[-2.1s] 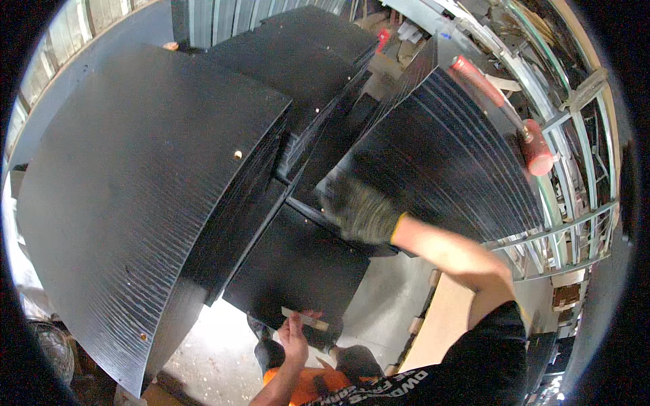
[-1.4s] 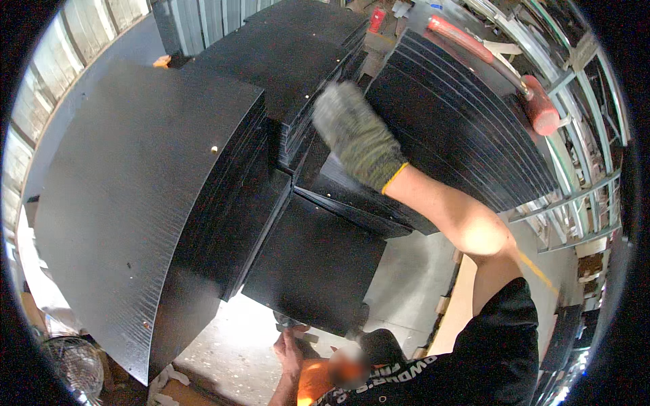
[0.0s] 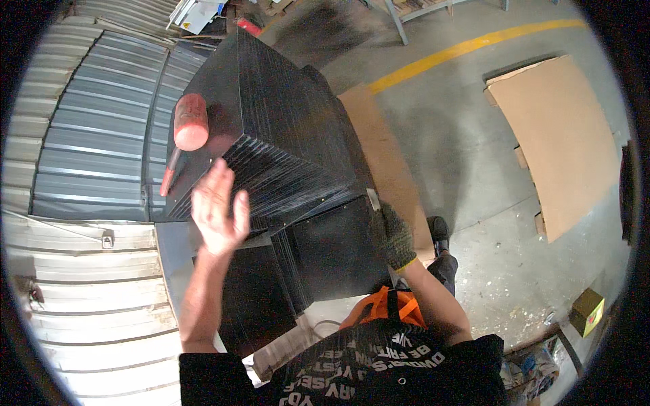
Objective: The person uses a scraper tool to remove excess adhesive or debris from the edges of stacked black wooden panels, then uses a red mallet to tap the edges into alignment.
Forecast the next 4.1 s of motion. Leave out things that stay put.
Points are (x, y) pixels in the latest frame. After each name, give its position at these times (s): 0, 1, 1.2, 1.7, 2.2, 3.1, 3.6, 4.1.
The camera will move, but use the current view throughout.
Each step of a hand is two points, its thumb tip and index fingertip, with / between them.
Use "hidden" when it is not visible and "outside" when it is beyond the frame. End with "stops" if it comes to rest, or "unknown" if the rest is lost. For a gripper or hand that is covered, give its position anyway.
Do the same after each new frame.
flat metal scraper blade: (374, 200) (361, 196) (358, 193) (361, 185) (360, 183) hidden hidden hidden
left hand: (243, 193)/(227, 169) (265, 153)/(269, 145) (267, 152)/(270, 145) (245, 156)/(235, 101) (257, 163)/(231, 97) (261, 166)/(238, 97) (252, 169)/(228, 99) (257, 164)/(236, 100)
right hand: (374, 217)/(377, 198) (360, 206)/(360, 190) (354, 206)/(357, 191) (360, 194)/(363, 181) (354, 192)/(360, 182) (301, 194)/(307, 179) (288, 189)/(294, 177) (343, 198)/(344, 183)

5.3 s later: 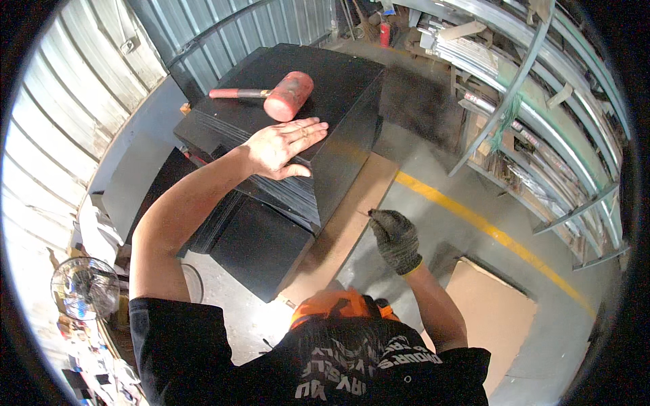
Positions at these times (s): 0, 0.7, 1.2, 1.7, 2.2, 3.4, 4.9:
flat metal scraper blade: (364, 213) (362, 172) (353, 180) (325, 226) (358, 208) (354, 208) (343, 220)
left hand: (306, 177)/(322, 132) (311, 189)/(290, 187) (317, 204)/(308, 206) (327, 222)/(333, 223) (353, 204)/(349, 210) (351, 203)/(353, 210) (340, 212)/(340, 212)
right hand: (375, 225)/(372, 216) (377, 178)/(376, 172) (368, 183)/(366, 176) (347, 228)/(335, 216) (370, 99)/(384, 74) (369, 102)/(374, 73) (376, 96)/(377, 83)

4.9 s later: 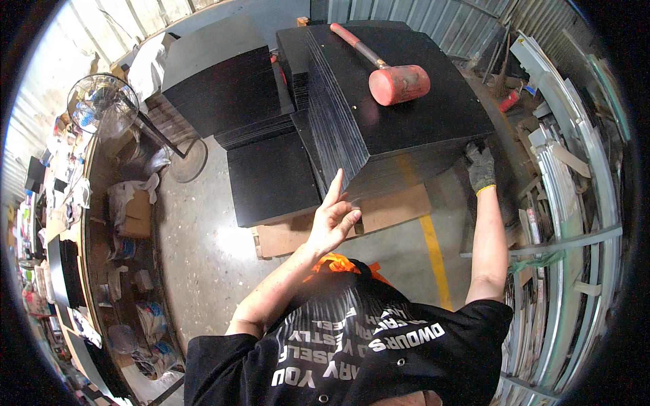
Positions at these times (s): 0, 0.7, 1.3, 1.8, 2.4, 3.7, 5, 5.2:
red mallet: (385, 70) (385, 70) (388, 81) (426, 84) (430, 259) (367, 218) (367, 216) (364, 211)
flat metal scraper blade: (357, 222) (358, 227) (273, 153) (269, 140) (391, 82) (396, 96) stops
left hand: (361, 214)/(360, 214) (366, 212)/(362, 213) (266, 147)/(267, 146) (268, 130)/(261, 116) (397, 75)/(387, 60) (402, 87)/(390, 81) (400, 85)/(384, 78) (399, 84)/(383, 78)
right hand: (469, 148)/(479, 137) (481, 147)/(497, 141) (378, 67)/(360, 59) (446, 75)/(446, 72) (421, 256)/(416, 247) (350, 205)/(345, 210) (341, 207)/(351, 207) (343, 207)/(350, 206)

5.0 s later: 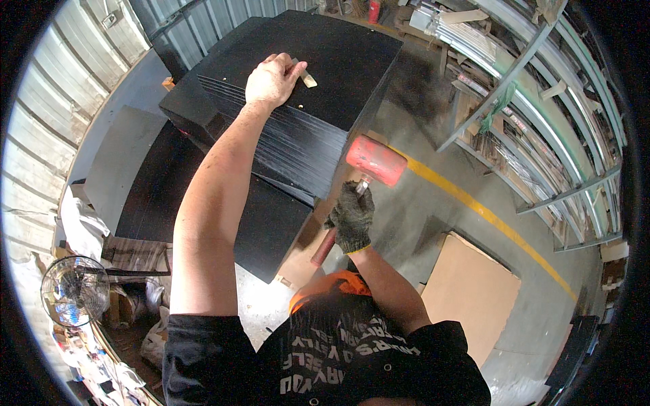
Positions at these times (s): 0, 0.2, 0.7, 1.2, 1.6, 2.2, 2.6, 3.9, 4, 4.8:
red mallet: (364, 184) (359, 183) (371, 178) (368, 178) (368, 174) (369, 175) (365, 175) (360, 172) (362, 174) (380, 56)
right hand: (340, 195)/(347, 188) (342, 194)/(346, 188) (349, 186)/(349, 183) (349, 187)/(352, 183) (350, 182)/(353, 177) (350, 183)/(355, 178) (349, 184)/(352, 178) (347, 182)/(350, 175) (346, 183)/(348, 177) (380, 69)/(389, 63)

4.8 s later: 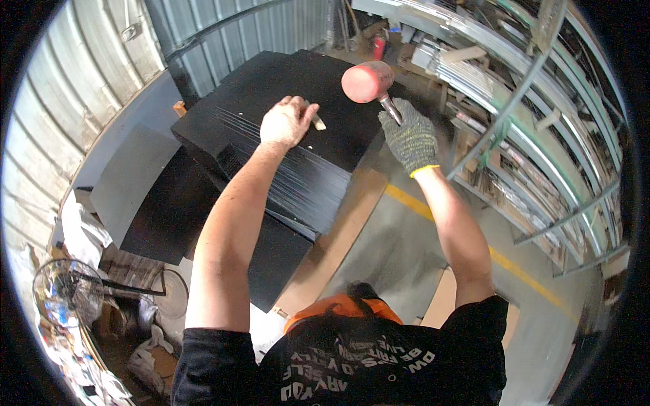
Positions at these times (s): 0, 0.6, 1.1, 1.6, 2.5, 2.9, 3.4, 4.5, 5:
red mallet: (385, 101) (318, 75) stops
left hand: (318, 108)/(303, 110) (307, 114)/(295, 119) (315, 157)/(294, 169) (318, 159)/(314, 177) (318, 160)/(317, 177) (317, 159)/(317, 175) (319, 161)/(318, 177) (285, 132)/(274, 147) (285, 132)/(275, 151)
right hand: (384, 115)/(393, 109) (319, 81)/(329, 81) (360, 83)/(374, 74) (356, 80)/(360, 74) (361, 81)/(362, 81) (362, 81)/(364, 82) (361, 81)/(361, 80) (341, 73)/(339, 69) (335, 71)/(333, 67)

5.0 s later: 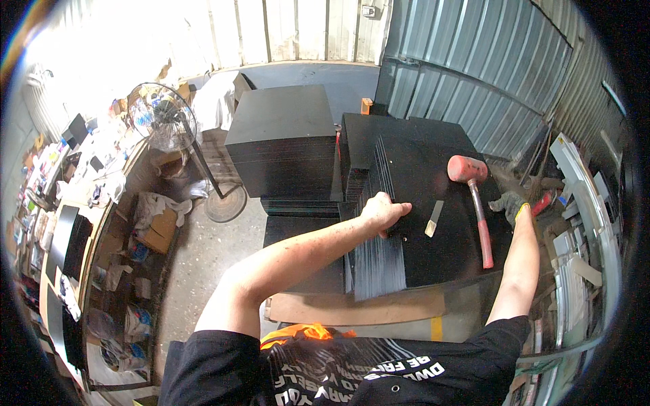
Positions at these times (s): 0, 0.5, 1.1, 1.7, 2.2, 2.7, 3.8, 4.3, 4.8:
left hand: (409, 206)/(391, 210) (409, 208)/(393, 211) (409, 210)/(392, 205) (408, 209)/(392, 205) (406, 207)/(390, 206) (407, 205)/(394, 203) (406, 202)/(396, 206) (406, 200)/(397, 204) (412, 261)/(379, 271)
right hand: (490, 196)/(492, 190) (491, 198)/(492, 189) (490, 193)/(491, 182) (491, 198)/(492, 185) (492, 201)/(494, 183) (494, 203)/(502, 189) (496, 206)/(499, 191) (496, 208)/(499, 192) (496, 202)/(499, 184)

